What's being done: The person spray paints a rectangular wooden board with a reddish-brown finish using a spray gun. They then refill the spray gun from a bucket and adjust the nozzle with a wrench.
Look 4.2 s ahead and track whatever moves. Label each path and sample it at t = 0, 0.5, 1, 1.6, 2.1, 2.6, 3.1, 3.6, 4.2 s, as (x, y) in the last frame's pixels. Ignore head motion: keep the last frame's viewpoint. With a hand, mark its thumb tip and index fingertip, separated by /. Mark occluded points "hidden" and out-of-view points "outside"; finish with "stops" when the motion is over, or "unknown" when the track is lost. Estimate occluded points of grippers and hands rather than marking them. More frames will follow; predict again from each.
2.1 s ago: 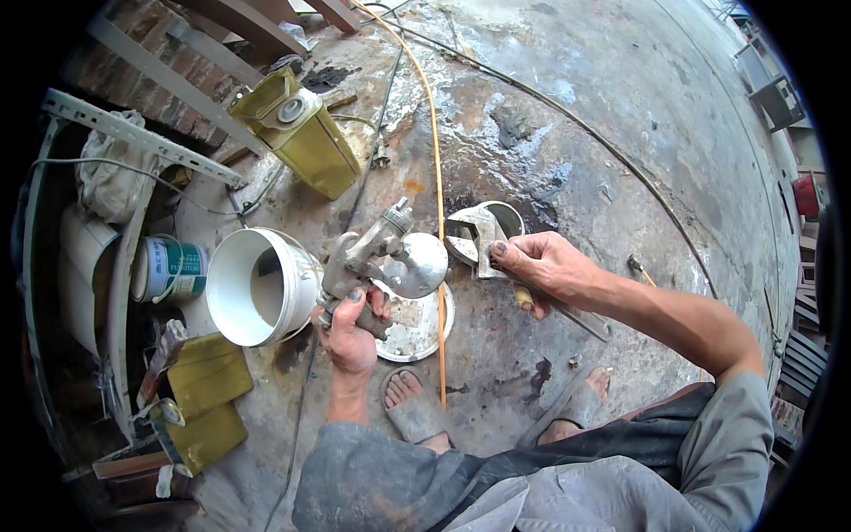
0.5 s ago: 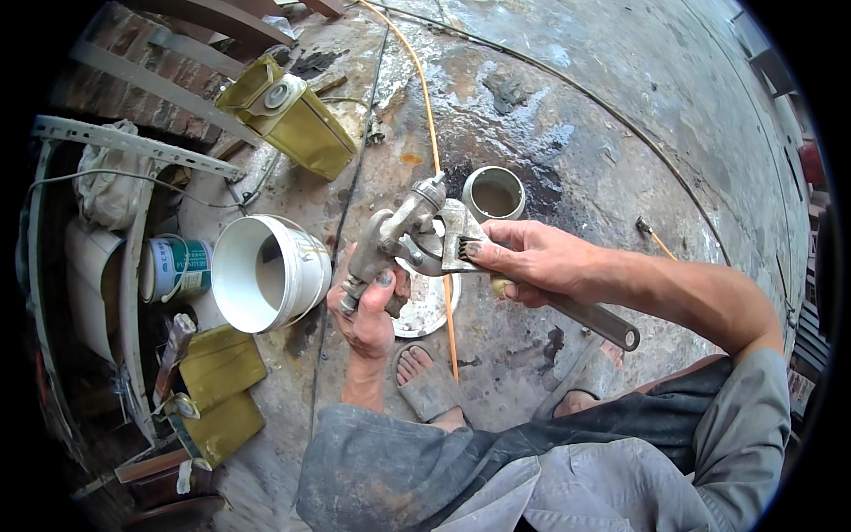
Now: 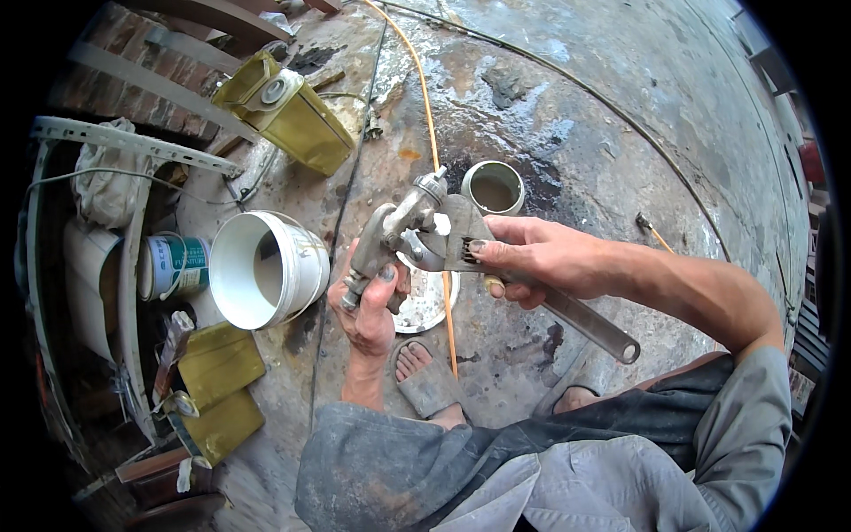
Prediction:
left hand: (383, 274)/(390, 237) (384, 275)/(391, 239) (384, 274)/(391, 242) (386, 273)/(393, 242) (385, 272)/(395, 260) (384, 268)/(393, 276) (382, 265)/(394, 285) (374, 258)/(390, 266) (381, 257)/(396, 290)
right hand: (473, 249)/(473, 263) (473, 253)/(484, 266) (471, 251)/(483, 269) (481, 254)/(486, 271) (484, 256)/(481, 278) (480, 249)/(482, 270) (474, 252)/(482, 272) (473, 249)/(481, 271) (472, 254)/(481, 278)

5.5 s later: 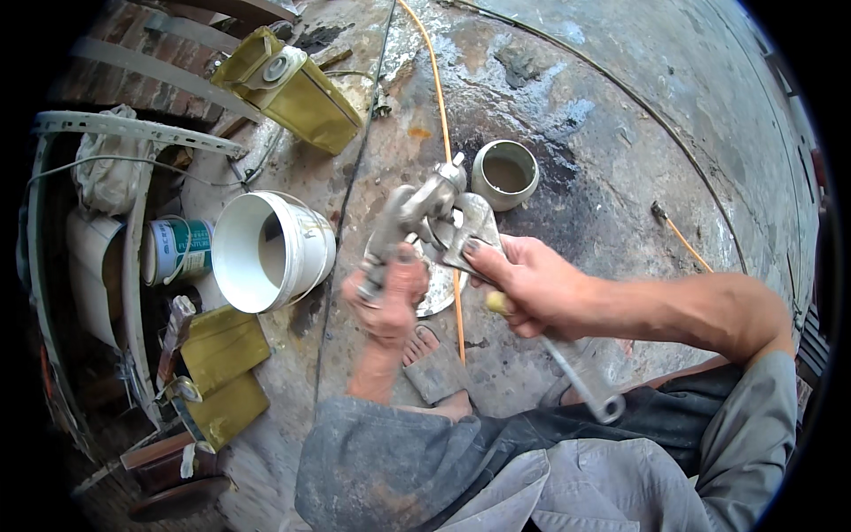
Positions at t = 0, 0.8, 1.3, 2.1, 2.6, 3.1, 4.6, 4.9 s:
metal spray gun: (407, 217) (326, 223) (404, 221) (416, 229) (465, 262) (479, 270) (536, 298) (531, 273)
adjustable wrench: (532, 317) (581, 260) (516, 254) stops
small brush with yellowish handle: (497, 302) hidden hidden hidden hidden (537, 320) hidden hidden
round metal nozzle cap: (451, 174) (354, 176) (453, 196) (450, 207) hidden hidden hidden hidden
left hand: (400, 243)/(410, 261) (305, 248)/(339, 238) (360, 238)/(406, 241) (382, 249)/(418, 253) (439, 263)/(458, 272) (457, 276)/(461, 291) (509, 312)/(511, 316) (510, 295)/(523, 285)
right hand: (469, 244)/(480, 280) (555, 275)/(544, 253) (455, 239)/(462, 243) (450, 254)/(468, 247) (482, 283)/(510, 278) (518, 304)/(541, 314) (581, 341)/(585, 334) (567, 301)/(579, 290)

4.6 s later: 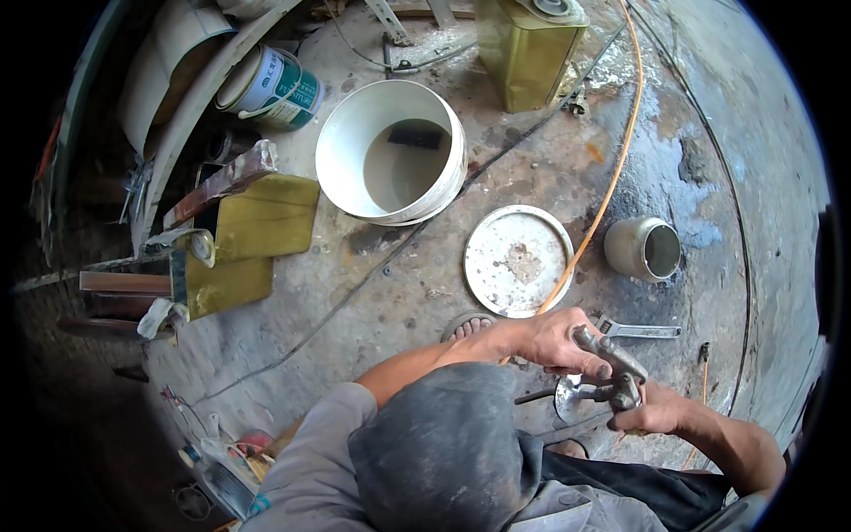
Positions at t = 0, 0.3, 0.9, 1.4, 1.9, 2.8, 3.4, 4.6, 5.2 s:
metal spray gun: (614, 368) (621, 345) (622, 349) (613, 368) (608, 322) (605, 303) (598, 300) (594, 307) (580, 301)
small brush with yellowish handle: hidden hidden hidden hidden (639, 375) (634, 357) (630, 344) hidden (631, 325)
round metal nozzle cap: hidden hidden hidden hidden (636, 346) (646, 329) (637, 324) (635, 332) (647, 324)
left hand: (606, 374)/(591, 372) (614, 360)/(613, 352) (618, 349)/(604, 361) (610, 370)/(585, 374) (587, 308)/(586, 324) (573, 289)/(589, 305) (570, 286)/(579, 311) (565, 294)/(573, 319) (554, 288)/(568, 314)
right hand: (618, 421)/(621, 416) (625, 382)/(636, 378) (635, 366)/(641, 361) (613, 412)/(625, 403) (640, 346)/(635, 363) (638, 346)/(649, 307) (633, 333)/(633, 331) (624, 341)/(627, 317) (643, 341)/(632, 311)

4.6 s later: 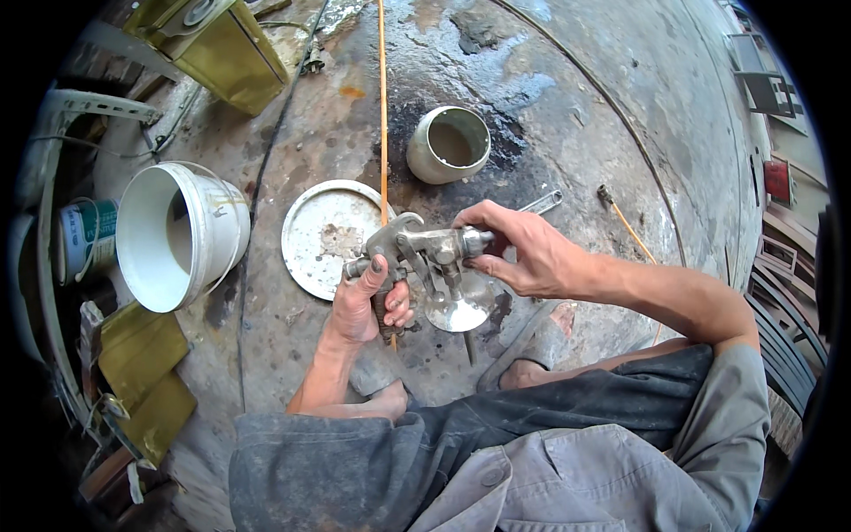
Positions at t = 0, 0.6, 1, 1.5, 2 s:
metal spray gun: (414, 245) (403, 244) (397, 243) stops
small brush with yellowish handle: hidden (468, 236) (473, 231) (470, 219) (461, 237)
round metal nozzle cap: (477, 241) (488, 223) (499, 227) (500, 232) (490, 247)
left hand: (369, 253)/(408, 265) (360, 253)/(403, 263) (358, 254)/(400, 258) (357, 260)/(392, 267) (352, 260)/(391, 266)
right hand: (465, 260)/(461, 229) (491, 245)/(463, 219) (496, 252)/(472, 215) (498, 251)/(486, 211) (493, 270)/(476, 231)

